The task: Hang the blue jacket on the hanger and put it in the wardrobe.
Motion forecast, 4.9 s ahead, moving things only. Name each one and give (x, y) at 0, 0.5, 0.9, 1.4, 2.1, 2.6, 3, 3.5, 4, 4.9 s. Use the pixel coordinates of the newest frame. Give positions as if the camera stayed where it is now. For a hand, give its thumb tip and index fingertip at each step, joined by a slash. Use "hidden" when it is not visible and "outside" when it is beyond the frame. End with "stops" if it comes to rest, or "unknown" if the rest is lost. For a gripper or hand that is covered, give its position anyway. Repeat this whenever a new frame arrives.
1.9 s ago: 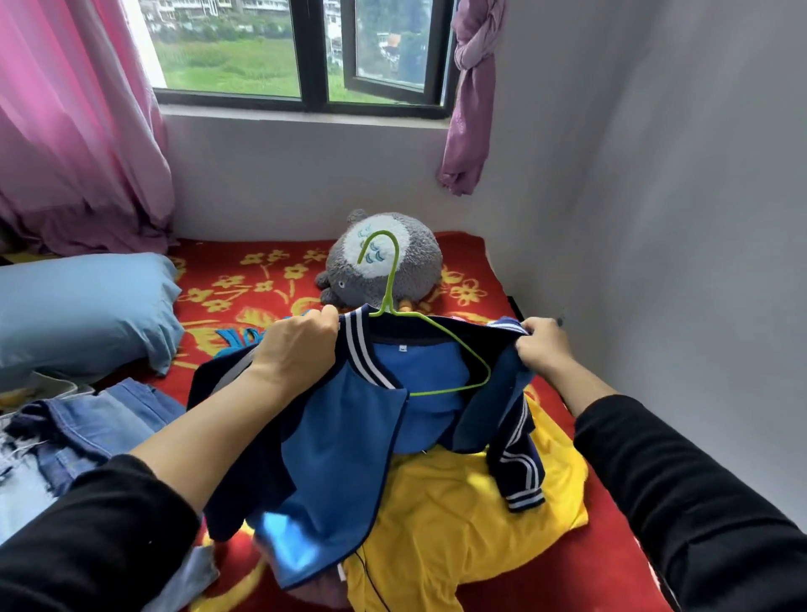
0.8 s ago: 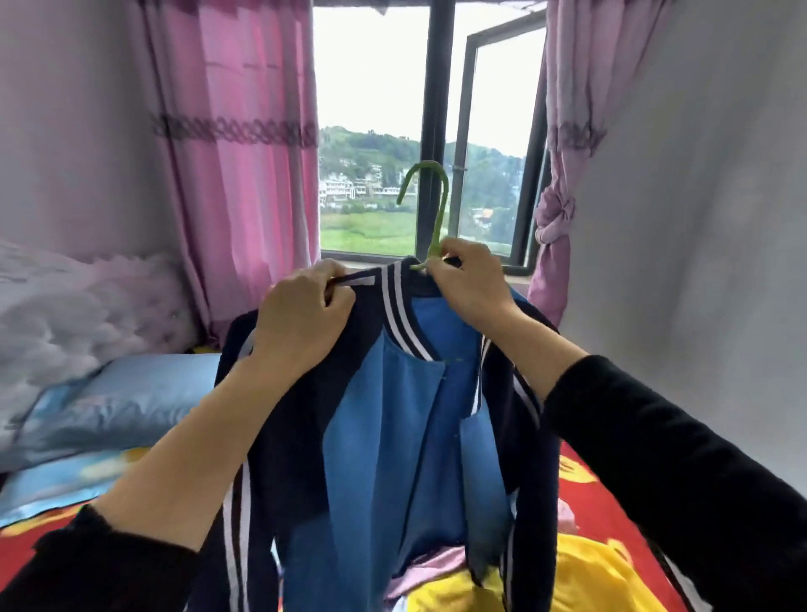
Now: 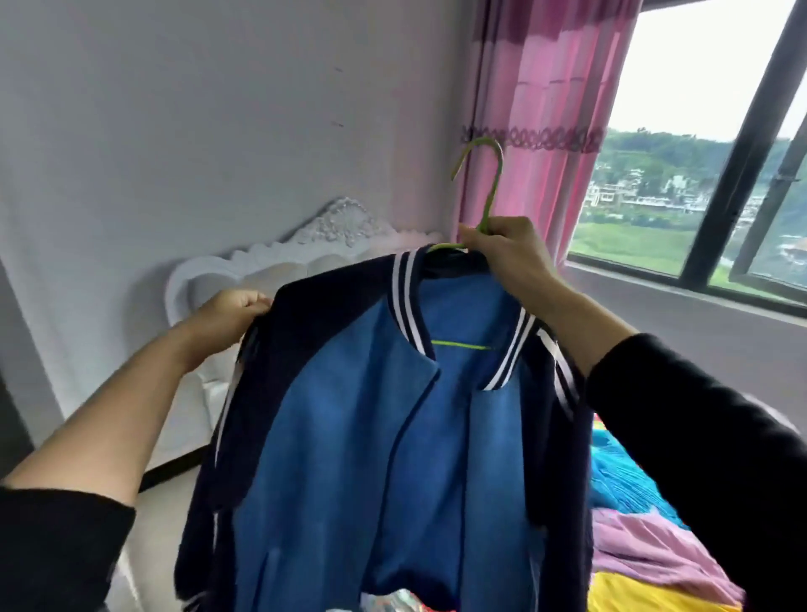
blue jacket: (397, 435) (80, 441) outside outside outside outside outside outside stops
green hanger: (477, 240) (107, 240) outside outside outside outside outside outside outside hidden
left hand: (277, 304)/(278, 325) outside outside outside outside outside outside outside outside outside
right hand: (457, 227)/(478, 255) (136, 244)/(131, 237) outside/(37, 281) outside outside outside outside outside outside outside

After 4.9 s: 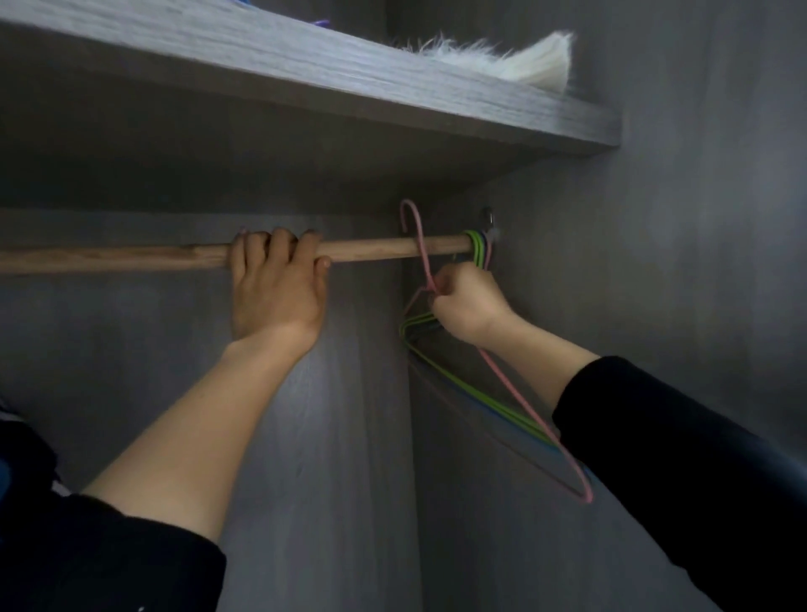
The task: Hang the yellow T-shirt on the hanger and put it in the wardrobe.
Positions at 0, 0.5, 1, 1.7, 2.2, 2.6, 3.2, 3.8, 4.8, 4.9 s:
pink hanger: (454, 322) (461, 421) outside hidden hidden hidden hidden hidden hidden hidden
left hand: (317, 258)/(305, 238) (318, 291)/(309, 236) outside/(594, 574) unknown
right hand: (435, 298)/(433, 301) (431, 369)/(444, 404) outside unknown

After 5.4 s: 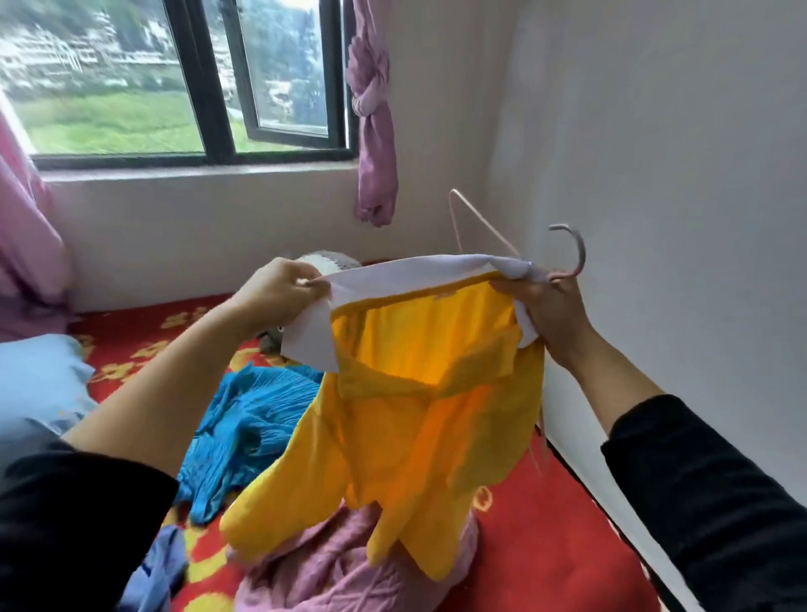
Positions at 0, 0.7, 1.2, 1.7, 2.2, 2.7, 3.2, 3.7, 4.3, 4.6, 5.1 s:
yellow T-shirt: (410, 404) (368, 449) (366, 435) (387, 418) (385, 424) (398, 406) (371, 397) (325, 568) hidden hidden hidden
pink hanger: (520, 268) (472, 295) (442, 327) (446, 315) (404, 305) (354, 245) (311, 161) (154, 322) hidden hidden hidden
left hand: (326, 288)/(326, 301) (364, 316)/(359, 331) (336, 269)/(356, 293) (306, 282)/(323, 302) (321, 296)/(322, 277) (328, 358)/(337, 349) (317, 416)/(302, 438) outside unknown
right hand: (499, 278)/(496, 273) (515, 258)/(493, 278) (468, 328)/(477, 336) (467, 310)/(468, 334) (398, 295)/(413, 319) (338, 237)/(335, 247) (292, 130)/(291, 161) (99, 259)/(125, 315) unknown

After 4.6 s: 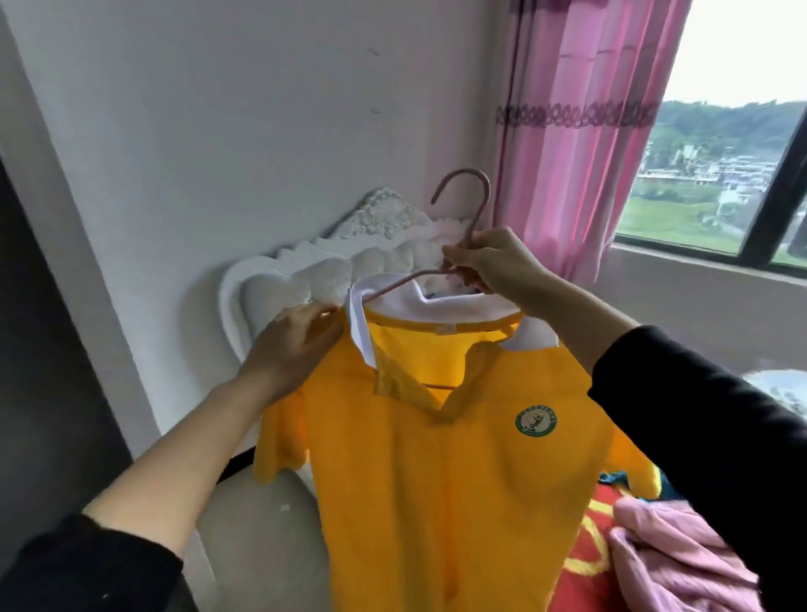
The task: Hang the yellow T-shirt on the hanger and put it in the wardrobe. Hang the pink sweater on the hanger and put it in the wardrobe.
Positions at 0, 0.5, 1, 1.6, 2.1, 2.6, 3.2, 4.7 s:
yellow T-shirt: (448, 448) (192, 453) (23, 368) outside outside outside outside outside
pink hanger: (454, 268) (135, 286) outside outside outside outside outside outside
green hanger: hidden hidden (13, 129) (13, 129) (13, 129) (13, 129) (13, 129) outside
left hand: (347, 312)/(345, 310) (50, 330)/(69, 329) outside outside outside outside outside outside
right hand: (446, 250)/(444, 267) (151, 285)/(155, 291) outside outside outside outside outside outside

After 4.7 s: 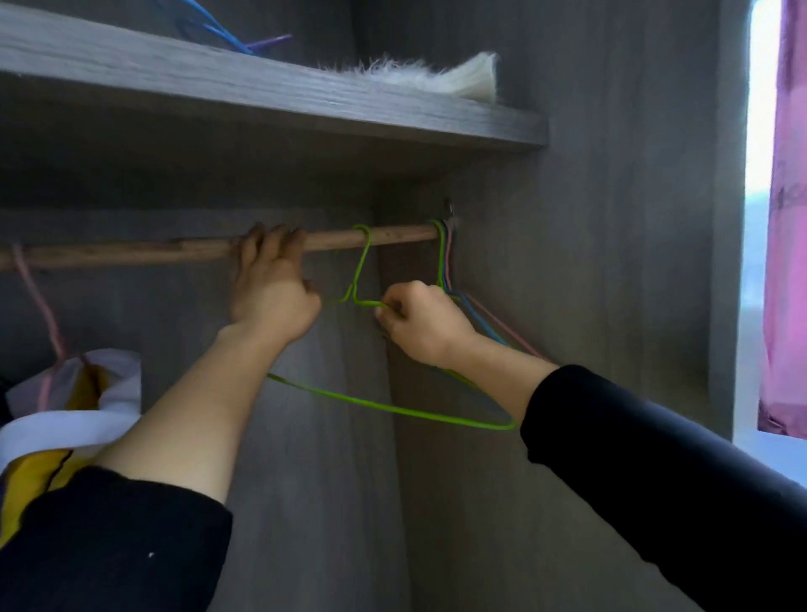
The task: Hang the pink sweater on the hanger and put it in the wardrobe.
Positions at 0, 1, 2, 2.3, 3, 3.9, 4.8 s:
green hanger: (372, 331) outside hidden hidden hidden hidden hidden
left hand: (306, 284)/(297, 228) (522, 498)/(511, 442) unknown
right hand: (379, 308)/(383, 318) outside unknown

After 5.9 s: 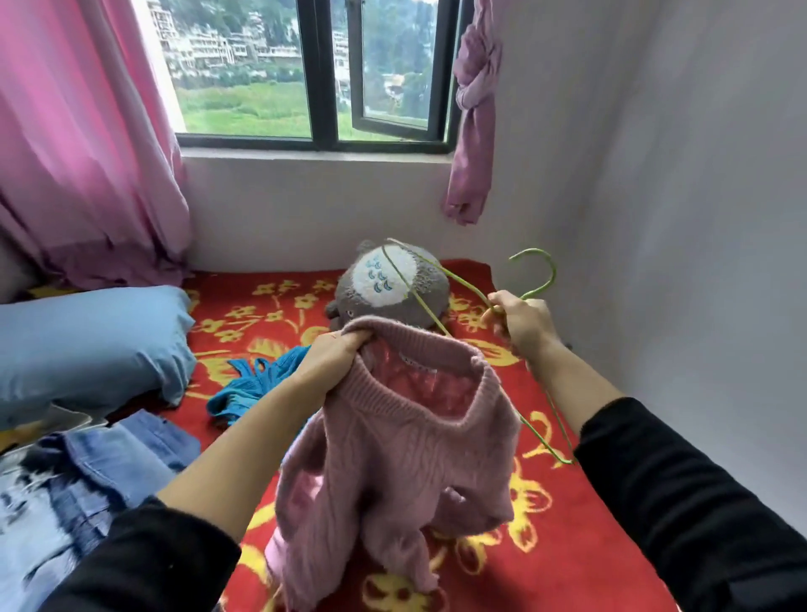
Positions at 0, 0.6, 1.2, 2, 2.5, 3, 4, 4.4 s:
green hanger: (477, 315) (481, 250) (458, 363) (407, 364) (390, 263) (309, 276) hidden hidden
pink knit sweater: (403, 448) (419, 474) (400, 454) (388, 463) (393, 421) (340, 456) hidden hidden
left hand: (371, 326)/(376, 332) (399, 341)/(400, 359) (334, 346)/(339, 340) (363, 340)/(356, 335) (284, 303)/(287, 290) (155, 347)/(172, 306) unknown
right hand: (490, 294)/(482, 320) (511, 235)/(507, 258) (480, 366)/(484, 373) (408, 348)/(410, 357) (371, 247)/(376, 261) (298, 275)/(301, 274) unknown

